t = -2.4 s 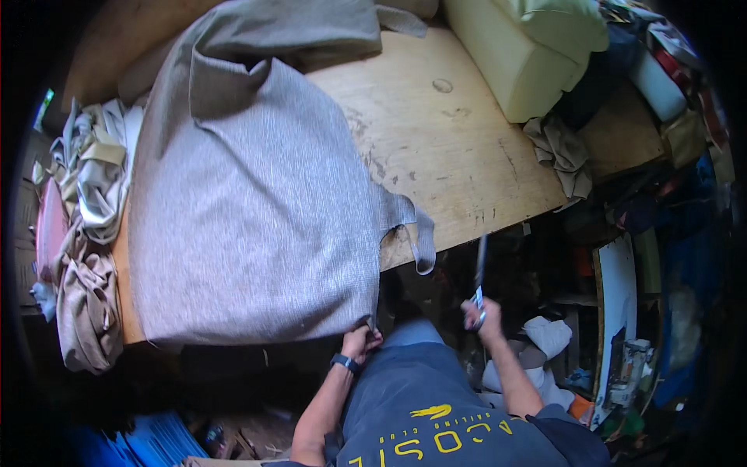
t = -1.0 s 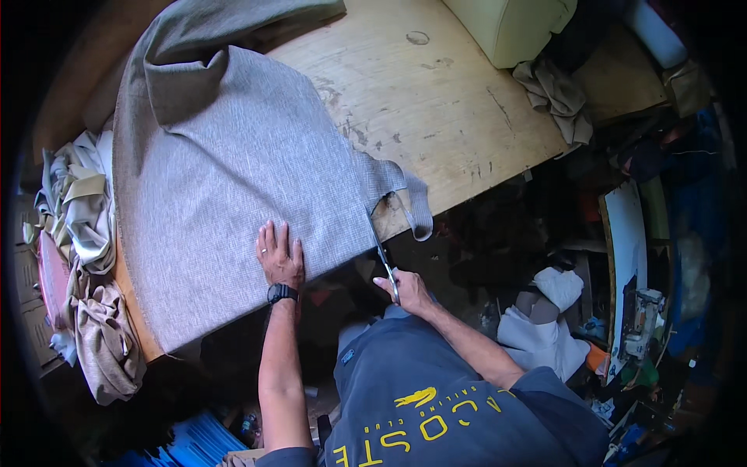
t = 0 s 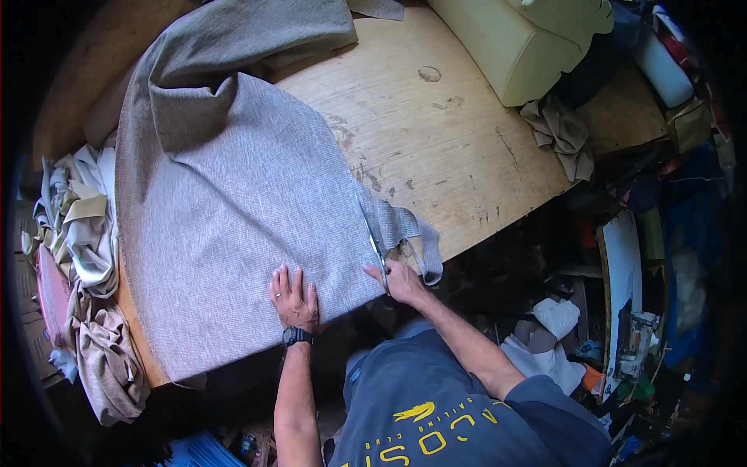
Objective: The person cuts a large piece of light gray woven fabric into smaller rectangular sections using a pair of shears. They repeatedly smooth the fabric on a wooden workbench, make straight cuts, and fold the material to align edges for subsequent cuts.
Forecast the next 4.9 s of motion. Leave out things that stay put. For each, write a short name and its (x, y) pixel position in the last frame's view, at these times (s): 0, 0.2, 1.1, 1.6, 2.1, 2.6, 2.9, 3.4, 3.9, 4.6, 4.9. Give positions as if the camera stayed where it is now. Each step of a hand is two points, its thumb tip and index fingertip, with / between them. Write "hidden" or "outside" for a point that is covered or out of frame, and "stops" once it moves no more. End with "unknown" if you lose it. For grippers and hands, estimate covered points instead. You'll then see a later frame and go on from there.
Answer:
large metal shears: (378, 251) (379, 248) (363, 210) (444, 174) (470, 173) (472, 173) (396, 208) (361, 163) (373, 169) stops
large light gray woven fabric: (245, 210) (243, 207) (245, 206) (240, 196) (224, 193) (232, 201) (230, 211) (179, 204) (195, 187) (227, 183) (222, 190)
gray fabric scrap with thin tail: (409, 230) (409, 230) (409, 230) (464, 185) (495, 185) stops
left hand: (309, 287)/(298, 270) (310, 287)/(298, 271) (311, 290)/(298, 274) (294, 228)/(266, 216) (194, 154)/(189, 161) (180, 120)/(167, 122) (245, 290)/(225, 297) (116, 228)/(107, 219) (236, 137)/(229, 135) (293, 265)/(289, 250) (341, 262)/(343, 254)
right hand: (370, 269)/(386, 282) (369, 265)/(385, 281) (352, 230)/(369, 242) (431, 195)/(442, 206) (461, 198)/(476, 206) (459, 198)/(475, 204) (402, 233)/(414, 229) (365, 191)/(391, 173) (367, 194)/(394, 176) (366, 191)/(394, 175) (367, 198)/(394, 180)

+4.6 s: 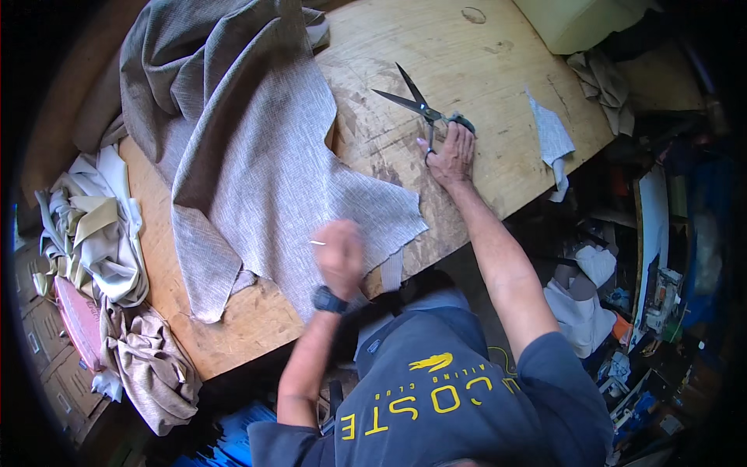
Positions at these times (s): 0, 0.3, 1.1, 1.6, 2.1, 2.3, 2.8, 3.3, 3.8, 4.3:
large metal shears: (428, 113) (433, 114) (477, 255) (524, 285) (461, 299) (454, 302) (440, 282) (441, 277) (428, 250) (417, 229)
large light gray woven fabric: (263, 152) (257, 161) (307, 175) (300, 185) (298, 188) (298, 174) (296, 181) (295, 177) (294, 174) (288, 183)
left hand: (356, 232)/(350, 216) (405, 221)/(408, 212) (423, 270)/(432, 257) (409, 275)/(402, 257) (408, 265)/(412, 264) (410, 268)/(412, 266) (416, 265)/(416, 266) stops
right hand: (421, 141)/(450, 122) (427, 149)/(453, 129) (482, 264)/(473, 278) (511, 311)/(518, 313) (464, 329)/(473, 324) (456, 330)/(466, 324) (440, 310)/(453, 307) (440, 302)/(453, 305) (428, 275)/(444, 281) (417, 257)/(427, 261)

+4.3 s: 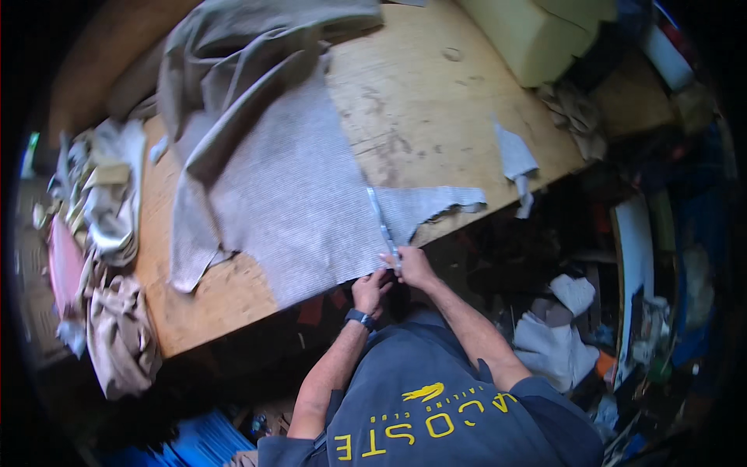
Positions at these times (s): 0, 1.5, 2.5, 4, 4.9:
large metal shears: (384, 231) (458, 270) (453, 251) (467, 215) (436, 262)
large light gray woven fabric: (280, 175) (293, 171) (271, 150) (309, 142) (286, 171)
left hand: (381, 268)/(384, 269) (320, 292)/(314, 288) (330, 223)/(325, 217) (215, 252)/(203, 249) (186, 349)/(178, 345)
right hand: (381, 255)/(391, 265) (447, 292)/(452, 301) (442, 277)/(451, 284) (440, 236)/(454, 232) (422, 283)/(434, 285)

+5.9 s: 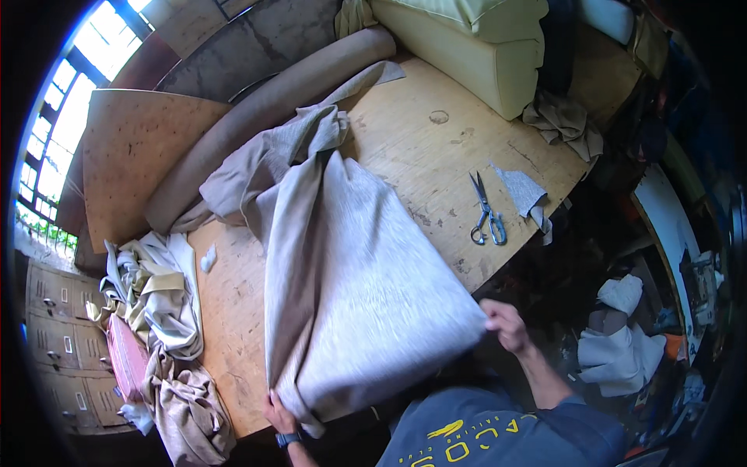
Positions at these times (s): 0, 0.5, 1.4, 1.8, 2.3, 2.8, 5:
large light gray woven fabric: (344, 263) (327, 266) (325, 297) (304, 285) (295, 281) (369, 250) (345, 258)
left hand: (276, 393)/(281, 397) (295, 384)/(290, 382) (334, 254)/(325, 246) (349, 295)/(336, 289) (318, 290)/(319, 290) (372, 197)/(362, 174) (261, 247)/(245, 242)
right hand: (484, 320)/(487, 321) (480, 336)/(485, 331) (462, 405)/(453, 398) (451, 410)/(448, 401) (447, 401)/(446, 396) (467, 290)/(465, 294) (456, 178)/(460, 184)

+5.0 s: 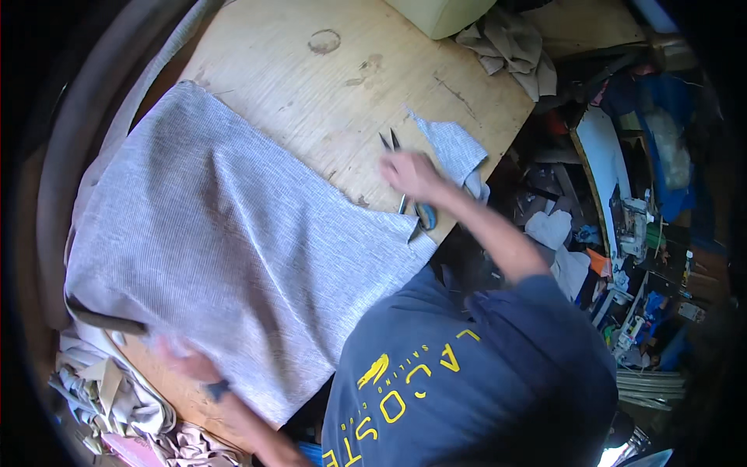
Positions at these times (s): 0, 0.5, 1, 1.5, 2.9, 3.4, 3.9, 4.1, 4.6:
large metal shears: (409, 196) (409, 196) (395, 153) (421, 95) (467, 271) (460, 266) (476, 267) (475, 266) (470, 280)
large light gray woven fabric: (233, 239) (245, 255) (232, 241) (243, 256) (248, 263) (249, 263) (250, 262) (238, 254) (265, 266)
left hand: (157, 331)/(140, 332) (290, 346)/(269, 348) (307, 333)/(285, 335) (333, 301)/(313, 294) (368, 269)/(364, 266) (375, 270)/(369, 266) (425, 269)/(423, 264) (414, 246)/(411, 246) (445, 295)/(443, 288)
right hand: (356, 148)/(362, 150) (432, 176)/(431, 169) (397, 151)/(398, 140) (393, 83)/(385, 82) (467, 293)/(480, 276) (461, 291)/(470, 269) (481, 294)/(491, 278) (479, 292)/(489, 276) (480, 302)/(488, 287)

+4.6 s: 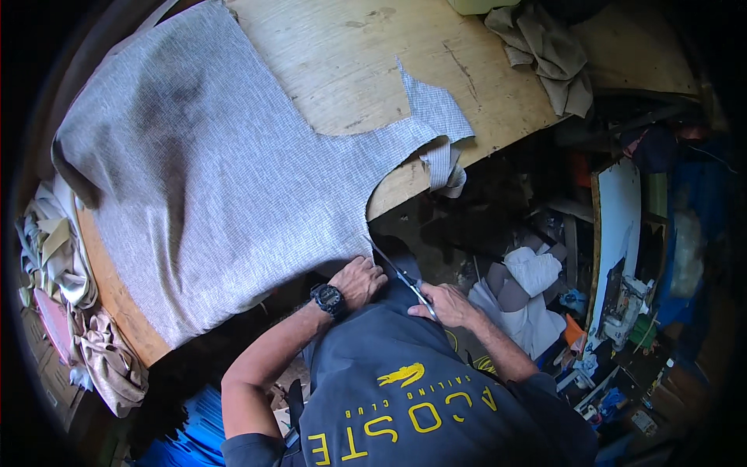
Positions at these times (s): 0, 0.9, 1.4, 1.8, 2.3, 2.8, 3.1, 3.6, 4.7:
large metal shears: (404, 278) (391, 271) (385, 256) (384, 249) (369, 225) (357, 200) (353, 193) (338, 172) (414, 119)
large light gray woven fabric: (210, 175) (211, 177) (205, 173) (199, 173) (193, 169) stops
left hand: (376, 288)/(379, 279) (381, 291)/(381, 280) (377, 292)/(380, 281) (377, 288)/(378, 277) (374, 285)/(379, 268) (306, 238)/(305, 227) (260, 223)/(251, 214) (251, 222)/(232, 214) (260, 224)/(256, 229)
right hand: (408, 311)/(429, 300) (387, 306)/(410, 294) (386, 289)/(405, 280) (384, 280)/(401, 274) (367, 251)/(389, 251) (347, 226)/(372, 227) (347, 221)/(371, 226) (330, 196)/(357, 203) (408, 144)/(428, 156)

